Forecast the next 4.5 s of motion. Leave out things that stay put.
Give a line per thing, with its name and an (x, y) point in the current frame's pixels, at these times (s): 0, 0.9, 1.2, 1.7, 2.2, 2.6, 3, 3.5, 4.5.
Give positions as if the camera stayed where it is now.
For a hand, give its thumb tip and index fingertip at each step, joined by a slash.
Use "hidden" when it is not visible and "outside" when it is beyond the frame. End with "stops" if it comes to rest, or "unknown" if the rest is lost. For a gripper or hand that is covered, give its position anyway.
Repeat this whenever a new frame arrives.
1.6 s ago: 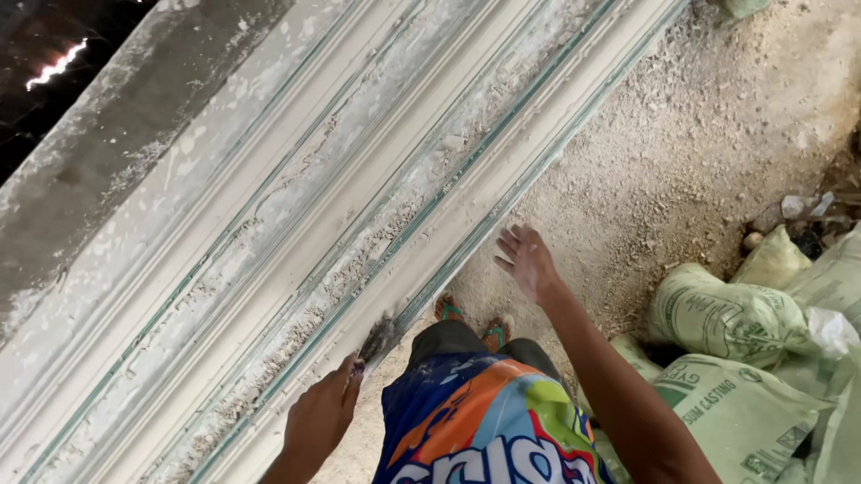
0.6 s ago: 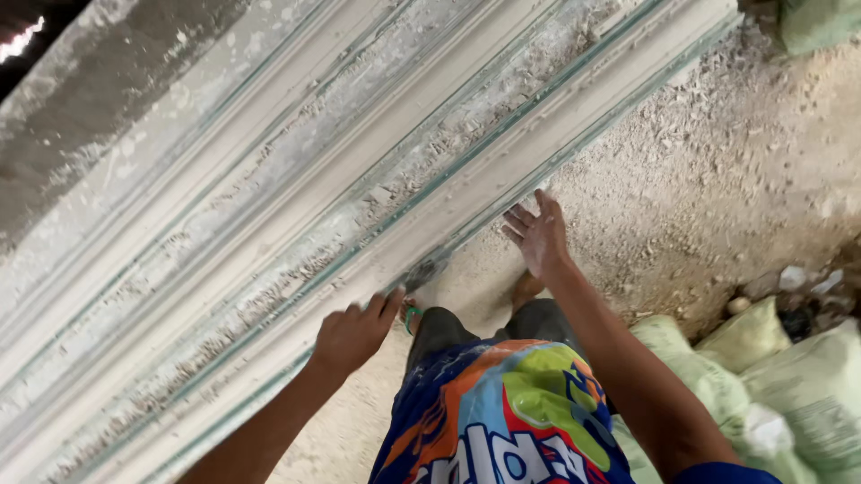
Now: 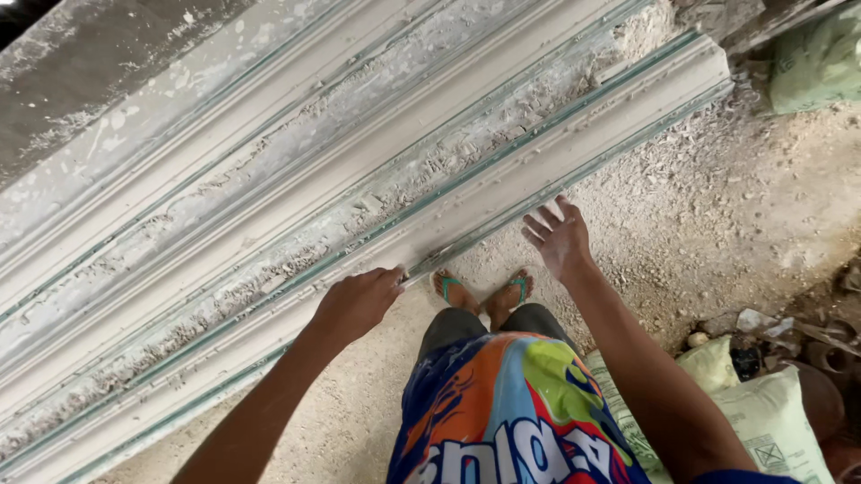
metal putty knife with purple handle: (416, 269) (417, 264) (424, 264) (422, 266) (445, 253) (438, 258) (441, 258) (442, 253) (488, 225)
left hand: (397, 300)/(398, 284) (406, 290)/(410, 282) (410, 287)/(414, 277) (410, 294)/(414, 283) (426, 283)/(431, 274) (421, 288)/(423, 276) (425, 285)/(429, 274) (423, 282)/(430, 270) (465, 259)/(475, 237)
right hand: (568, 210)/(561, 208) (568, 217)/(583, 189) (563, 214)/(581, 192) (565, 217)/(580, 192) (563, 216)/(579, 195) (566, 219)/(579, 196) (566, 218)/(578, 196) (563, 225)/(575, 196) (563, 228)/(574, 196)

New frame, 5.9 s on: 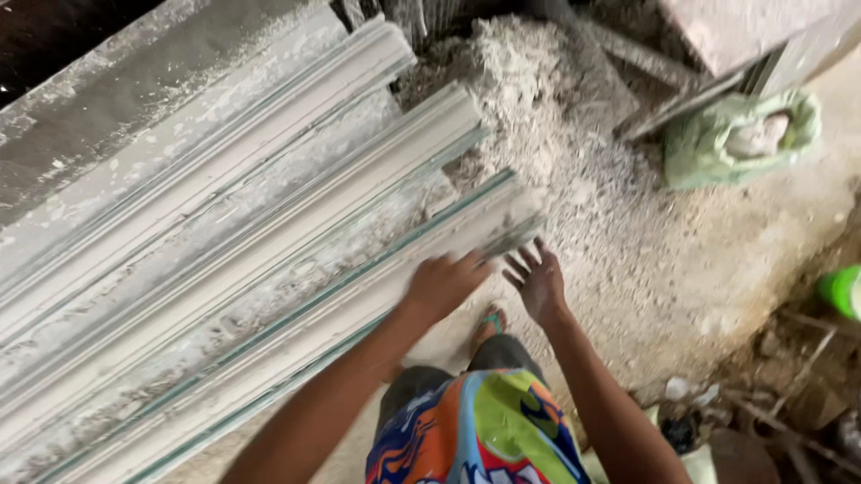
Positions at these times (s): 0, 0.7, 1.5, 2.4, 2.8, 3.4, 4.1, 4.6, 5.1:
metal putty knife with purple handle: (495, 249) (520, 227) (374, 271) (315, 440) (322, 455) outside outside outside outside
left hand: (472, 281)/(483, 275) (507, 256)/(529, 236) (385, 302)/(363, 280) (339, 457)/(321, 453) (347, 477)/(332, 467) outside outside outside outside
right hand: (544, 254)/(537, 243) (569, 228)/(539, 226) (569, 208)/(543, 210) (545, 203)/(532, 195) (544, 189)/(523, 181) (475, 301)/(481, 293) outside outside outside

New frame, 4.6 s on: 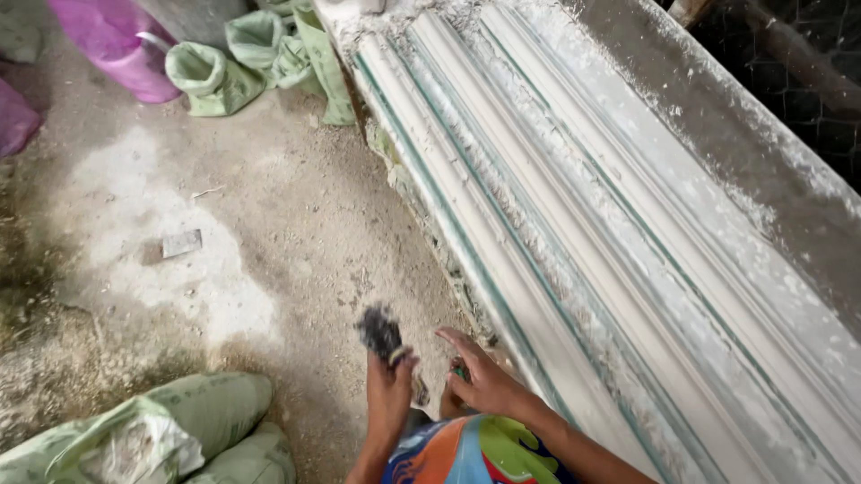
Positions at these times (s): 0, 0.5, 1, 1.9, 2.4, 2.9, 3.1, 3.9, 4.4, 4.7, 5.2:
metal putty knife with purple handle: (394, 352) (459, 183) (440, 74) (420, 39) (428, 47) (427, 27) (422, 73) (417, 1) (424, 22) (454, 71) (444, 41)
left hand: (403, 365)/(404, 355) (460, 181)/(456, 202) (419, 63)/(430, 47) (401, 50)/(409, 54) (410, 44)/(413, 51) (408, 23)/(403, 33) (422, 72)/(409, 97) outside/(413, 10) (410, 10)/(424, 24) (457, 50)/(448, 49) (435, 29)/(441, 44)
right hand: (451, 379)/(436, 337) (459, 204)/(470, 189) (434, 80)/(445, 82) (412, 45)/(420, 44) (418, 52)/(425, 54) (410, 44)/(427, 41) (400, 97)/(424, 79) (458, 167)/(489, 226) (451, 171)/(489, 226) stops

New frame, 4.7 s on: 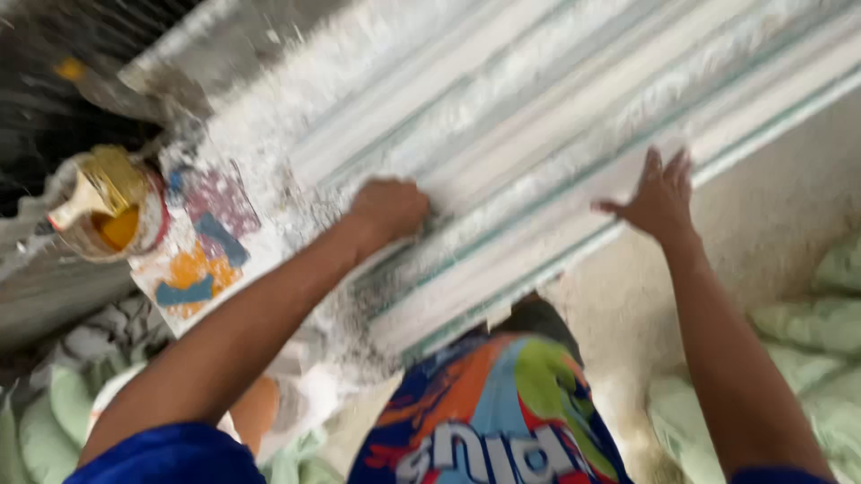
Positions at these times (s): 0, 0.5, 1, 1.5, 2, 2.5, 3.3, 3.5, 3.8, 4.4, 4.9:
metal putty knife with purple handle: (430, 222) (399, 240) (429, 217) (599, 101) (630, 108) (569, 128) (684, 71) (769, 11) outside outside outside
left hand: (399, 221)/(395, 234) (389, 256)/(398, 245) (420, 240)/(425, 232) (585, 139)/(575, 150) (595, 140)/(624, 116) (577, 142)/(564, 135) (647, 112)/(685, 83) (724, 48)/(773, 14) outside outside outside
right hand: (590, 208)/(658, 149) (592, 206)/(658, 155) (591, 206)/(658, 156) (592, 210)/(655, 161) (603, 209)/(657, 151) (787, 86)/outside (786, 83)/outside (760, 90)/(847, 23) (761, 109)/(832, 28) outside outside

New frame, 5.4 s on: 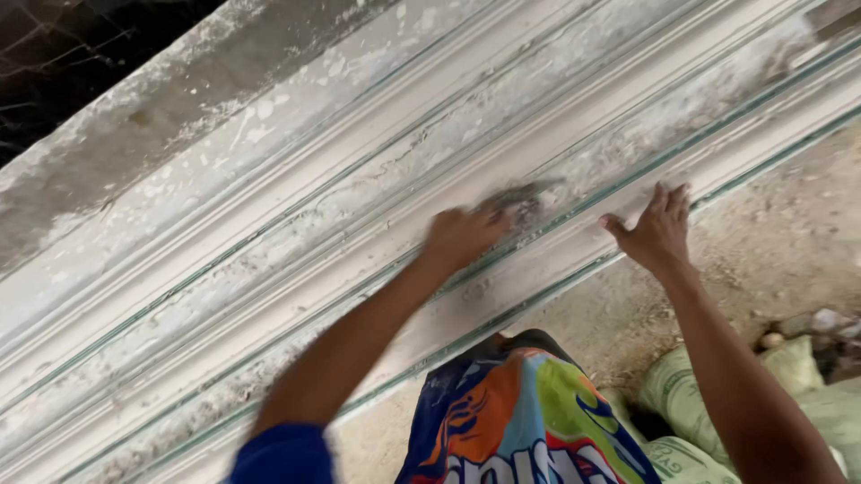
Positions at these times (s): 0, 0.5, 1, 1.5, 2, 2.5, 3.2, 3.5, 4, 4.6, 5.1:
metal putty knife with purple handle: (506, 203) (393, 256) (663, 84) (563, 172) (659, 90) (728, 38) outside (775, 18) outside (615, 227) (520, 443)
left hand: (482, 229)/(501, 221) (384, 284)/(391, 267) (650, 121)/(657, 108) (531, 217)/(573, 184) (637, 118)/(653, 102) (723, 55)/(708, 55) outside (755, 49)/(771, 34) outside (635, 259)/(604, 240) (556, 466)/(521, 453)
right hand: (603, 226)/(666, 192) (603, 238)/(667, 189) (647, 227)/(700, 166) (837, 103)/outside outside outside outside outside (860, 93)/outside outside (600, 297)/(569, 285)

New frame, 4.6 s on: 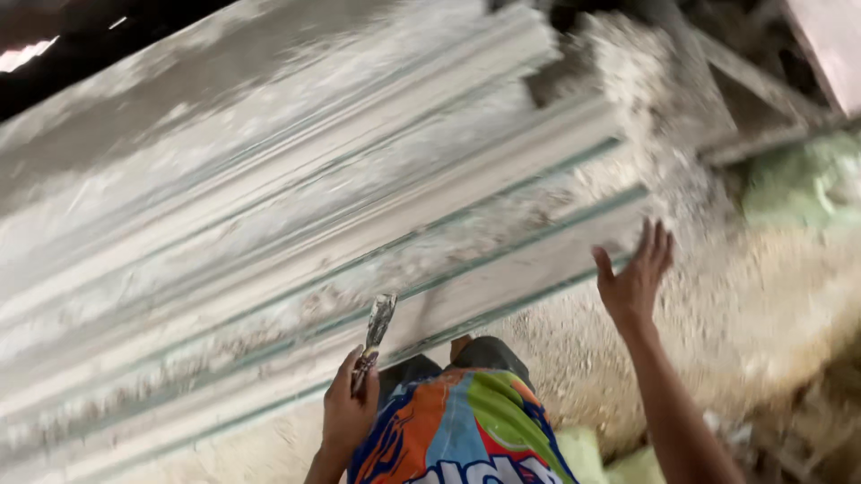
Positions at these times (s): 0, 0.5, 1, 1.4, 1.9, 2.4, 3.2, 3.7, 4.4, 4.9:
metal putty knife with purple handle: (373, 342) outside outside outside outside outside outside outside outside outside
left hand: (376, 377)/(362, 352) outside outside outside outside outside outside outside outside outside
right hand: (594, 258)/(646, 229) (338, 407)/(319, 390) outside outside outside outside outside outside outside outside

